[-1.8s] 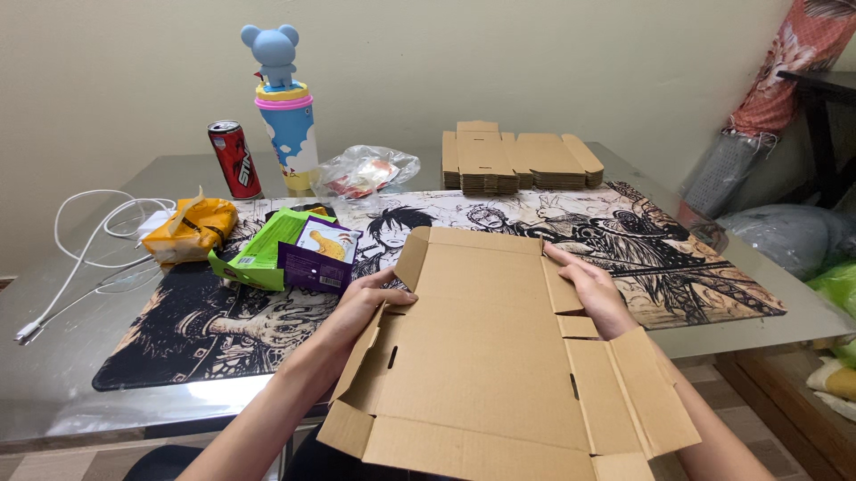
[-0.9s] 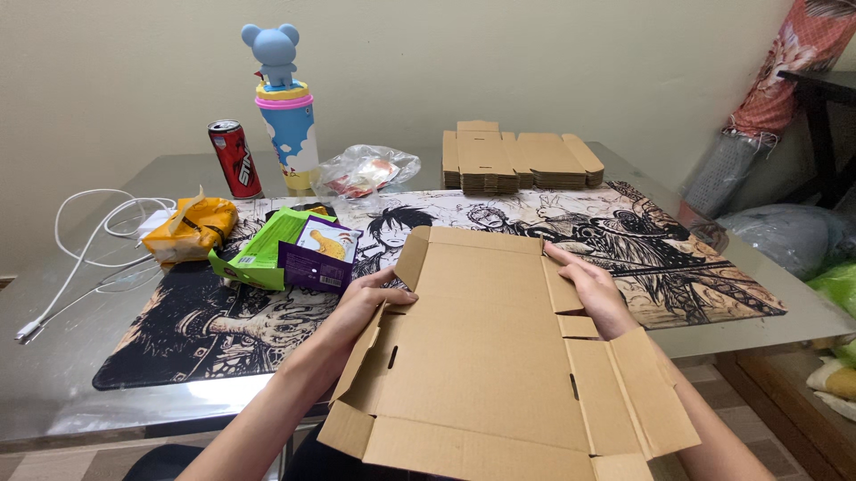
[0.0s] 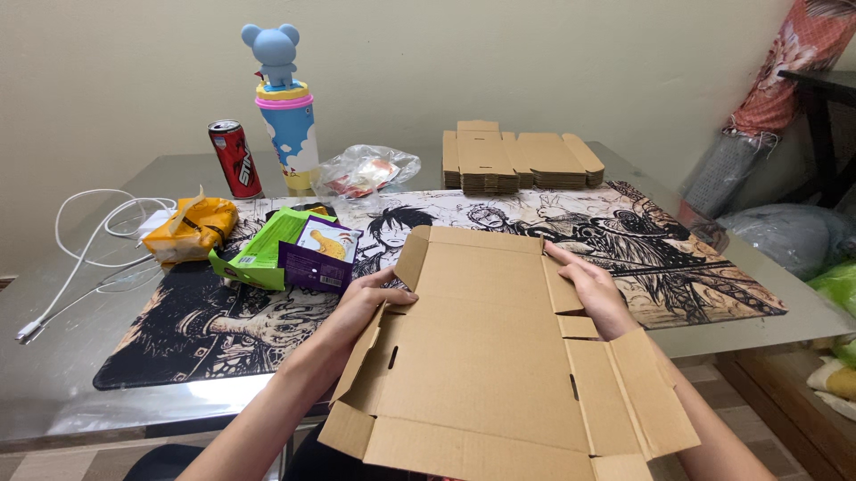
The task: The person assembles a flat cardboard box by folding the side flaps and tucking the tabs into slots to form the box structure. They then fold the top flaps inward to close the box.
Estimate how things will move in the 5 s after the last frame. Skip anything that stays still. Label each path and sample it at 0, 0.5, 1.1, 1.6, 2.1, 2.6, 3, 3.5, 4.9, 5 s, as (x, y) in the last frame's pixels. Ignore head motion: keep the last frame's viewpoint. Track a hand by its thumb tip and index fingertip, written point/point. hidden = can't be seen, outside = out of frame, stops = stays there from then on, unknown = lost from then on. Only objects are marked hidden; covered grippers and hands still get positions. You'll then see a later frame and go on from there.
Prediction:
brown cardboard box: (480, 346) (480, 345) (482, 347) (486, 358) (483, 362) (488, 373) (489, 368) (523, 333) (472, 294) (471, 293)
left hand: (415, 308)/(425, 271) (415, 308)/(424, 273) (420, 309)/(425, 272) (422, 300)/(420, 276) (422, 315)/(410, 253) (415, 302)/(418, 263) (415, 293)/(395, 237) (410, 284)/(398, 250) (394, 292)/(376, 253) (392, 292)/(373, 253)
right hand: (564, 282)/(546, 251) (565, 282)/(546, 251) (561, 277)/(547, 245) (552, 285)/(535, 255) (549, 283)/(534, 249) (540, 287)/(531, 255) (542, 280)/(535, 246) (588, 249)/(560, 229) (538, 290)/(529, 269) (528, 295)/(509, 279)

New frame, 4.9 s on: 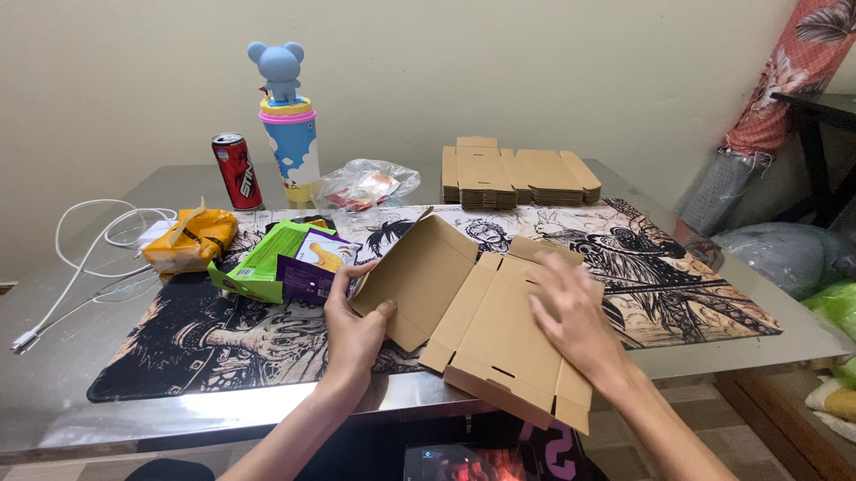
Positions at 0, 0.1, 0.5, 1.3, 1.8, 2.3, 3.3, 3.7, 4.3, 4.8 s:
brown cardboard box: (468, 310) (468, 309) (470, 312) (482, 312) (481, 313) (479, 301) (491, 303) (478, 301) (430, 242) (457, 243)
left hand: (391, 308)/(374, 269) (389, 308)/(371, 268) (400, 306)/(390, 254) (439, 322)/(440, 331) (436, 319)/(435, 339) (449, 306)/(455, 307) (458, 328)/(477, 304) (453, 320)/(467, 327) (394, 284)/(409, 289) (428, 302)/(434, 279)
right hand: (535, 307)/(525, 285) (524, 312)/(506, 295) (517, 326)/(483, 309) (518, 323)/(484, 308) (519, 323)/(486, 308) (525, 326)/(485, 310) (519, 322)/(488, 306) (526, 327)/(491, 308) (557, 285)/(554, 274) (535, 285)/(531, 258)

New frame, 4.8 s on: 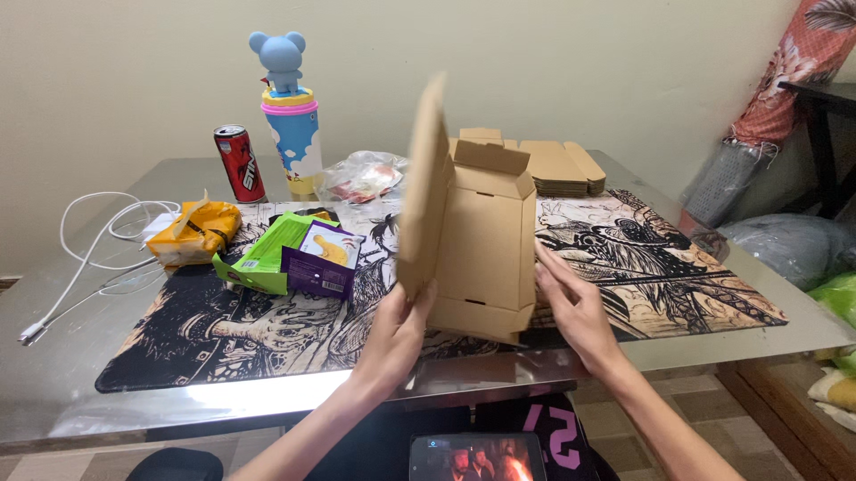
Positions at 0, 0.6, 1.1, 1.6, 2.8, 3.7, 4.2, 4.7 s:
brown cardboard box: (461, 234) (500, 244) (496, 255) (496, 259) (495, 267) stops
left hand: (433, 293)/(438, 270) (455, 325)/(444, 255) (465, 338)/(448, 259) (466, 342)/(451, 261) (472, 349)/(450, 260) (479, 351)/(448, 260) (475, 347)/(445, 263) (475, 348)/(460, 274)
right hand: (540, 276)/(536, 249) (539, 292)/(526, 270) (561, 271)/(542, 255) (554, 269)/(547, 244) (541, 287)/(528, 253) stops

